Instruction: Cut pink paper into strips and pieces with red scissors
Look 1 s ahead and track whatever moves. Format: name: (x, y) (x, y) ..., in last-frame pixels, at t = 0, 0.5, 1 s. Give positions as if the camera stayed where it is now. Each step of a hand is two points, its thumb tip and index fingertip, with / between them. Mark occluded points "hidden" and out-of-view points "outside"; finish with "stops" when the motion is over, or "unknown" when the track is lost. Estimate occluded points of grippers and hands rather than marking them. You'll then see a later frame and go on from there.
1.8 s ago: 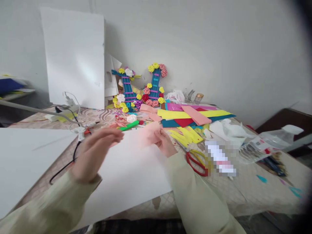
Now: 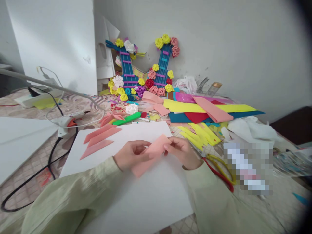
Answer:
pink paper rectangle: (151, 156) (152, 165) (154, 164)
left hand: (155, 155)/(155, 150) (157, 163)/(154, 168) (159, 163)/(154, 172)
right hand: (164, 146)/(166, 152) (162, 146)/(162, 147) (163, 143)/(163, 147)

